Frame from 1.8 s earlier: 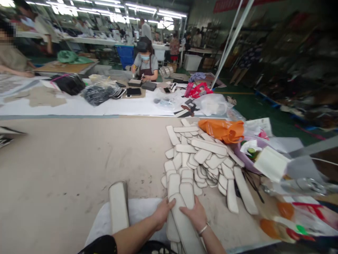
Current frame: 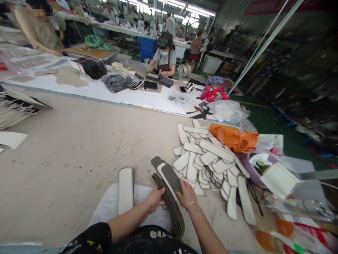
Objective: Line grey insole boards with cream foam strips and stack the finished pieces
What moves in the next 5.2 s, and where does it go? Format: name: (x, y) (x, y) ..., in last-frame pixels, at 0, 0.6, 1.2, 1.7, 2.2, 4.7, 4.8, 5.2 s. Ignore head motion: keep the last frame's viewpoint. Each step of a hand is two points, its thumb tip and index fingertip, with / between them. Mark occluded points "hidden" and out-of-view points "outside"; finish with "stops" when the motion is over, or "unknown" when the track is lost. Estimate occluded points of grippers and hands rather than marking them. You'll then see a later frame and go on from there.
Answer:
stack of cream-lined grey insole boards: (170, 205) (170, 204) (169, 204) (168, 203) (168, 203) (167, 195) (169, 191) (175, 194)
cream-lined insole board: (173, 180) (172, 177) (169, 179) (171, 181) (178, 174) hidden hidden hidden
left hand: (166, 188)/(166, 187) (166, 189)/(164, 187) (165, 189)/(164, 186) (166, 189)/(163, 185) (165, 190)/(163, 185) (167, 189)/(165, 185) (168, 189)/(167, 185) (164, 186)/(159, 183)
right hand: (179, 193)/(180, 180) (181, 188)/(180, 180) (173, 190)/(173, 187) (174, 185)/(177, 179) (180, 177)/(180, 175) unknown

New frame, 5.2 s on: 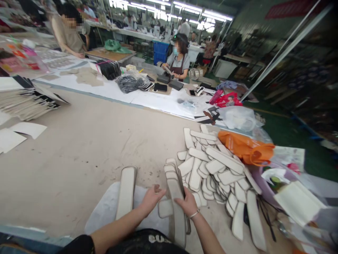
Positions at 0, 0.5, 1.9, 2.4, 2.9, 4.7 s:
stack of cream-lined grey insole boards: (176, 201) (167, 201) (160, 211) (153, 208) (153, 202) (126, 196)
left hand: (166, 190)/(161, 186) (166, 199)/(167, 182) (168, 160)/(171, 160) (153, 164)/(161, 164) (144, 187)/(153, 185) (120, 194)/(121, 188)
right hand: (177, 198)/(178, 188) (166, 197)/(167, 184) (161, 211)/(156, 198) (157, 200)/(155, 191) (151, 196)/(158, 189) unknown

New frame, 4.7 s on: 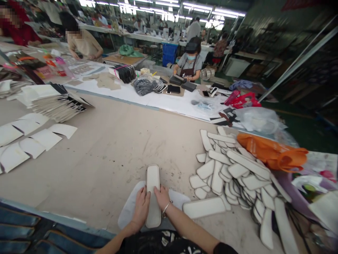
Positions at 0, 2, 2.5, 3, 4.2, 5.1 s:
bundle of cream-lined grey insole boards: hidden hidden (254, 188) (262, 187) (252, 209) (216, 212)

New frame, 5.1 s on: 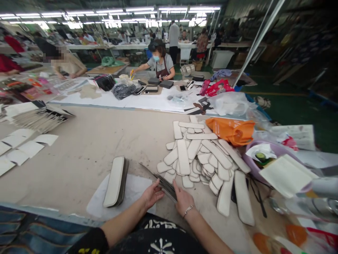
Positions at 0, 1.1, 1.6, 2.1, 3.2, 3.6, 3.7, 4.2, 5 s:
bundle of cream-lined grey insole boards: (168, 187) (174, 195) (177, 184) (171, 188) (162, 185) (158, 187) (157, 184) (158, 187) (170, 190)
right hand: (180, 203)/(174, 180) (175, 196)/(178, 185) (176, 199)/(180, 185) (172, 202)/(172, 190) (179, 194)/(175, 189) (179, 208)/(171, 203) (176, 217)/(172, 212) (174, 198)/(171, 198) (188, 140)/(171, 146)

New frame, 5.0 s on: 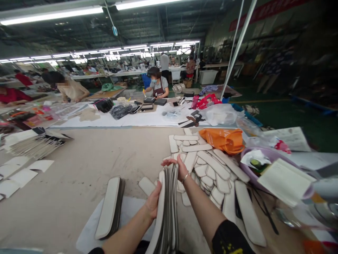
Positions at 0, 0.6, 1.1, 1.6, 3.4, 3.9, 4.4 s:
bundle of cream-lined grey insole boards: (167, 210) (161, 201) (152, 200) hidden (100, 199) (101, 196) (102, 194)
cream-lined insole board: (189, 164) (189, 164) (189, 164) (189, 164) (186, 172) (185, 174) (201, 195)
left hand: (160, 182)/(176, 191) (156, 181)/(165, 183) (143, 189)/(153, 188) (147, 213)/(151, 218) (100, 186)/(107, 187) unknown
right hand: (182, 154)/(166, 162) (172, 172)/(169, 168) (161, 218)/(160, 200) unknown

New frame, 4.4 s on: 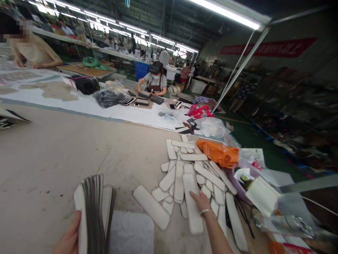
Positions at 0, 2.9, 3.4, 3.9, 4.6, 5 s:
bundle of cream-lined grey insole boards: (90, 215) (118, 213) hidden hidden (116, 232) (108, 242)
small bunch of cream-lined insole boards: hidden (176, 178) (171, 174) (179, 180) (170, 190) (170, 212)
left hand: (88, 215)/(97, 211) (115, 210)/(119, 210) unknown
right hand: (192, 191)/(193, 191) (176, 170)/(185, 171) (171, 169)/(185, 167) (179, 173)/(184, 173) (182, 204)/(183, 200) (181, 225)/(180, 217)

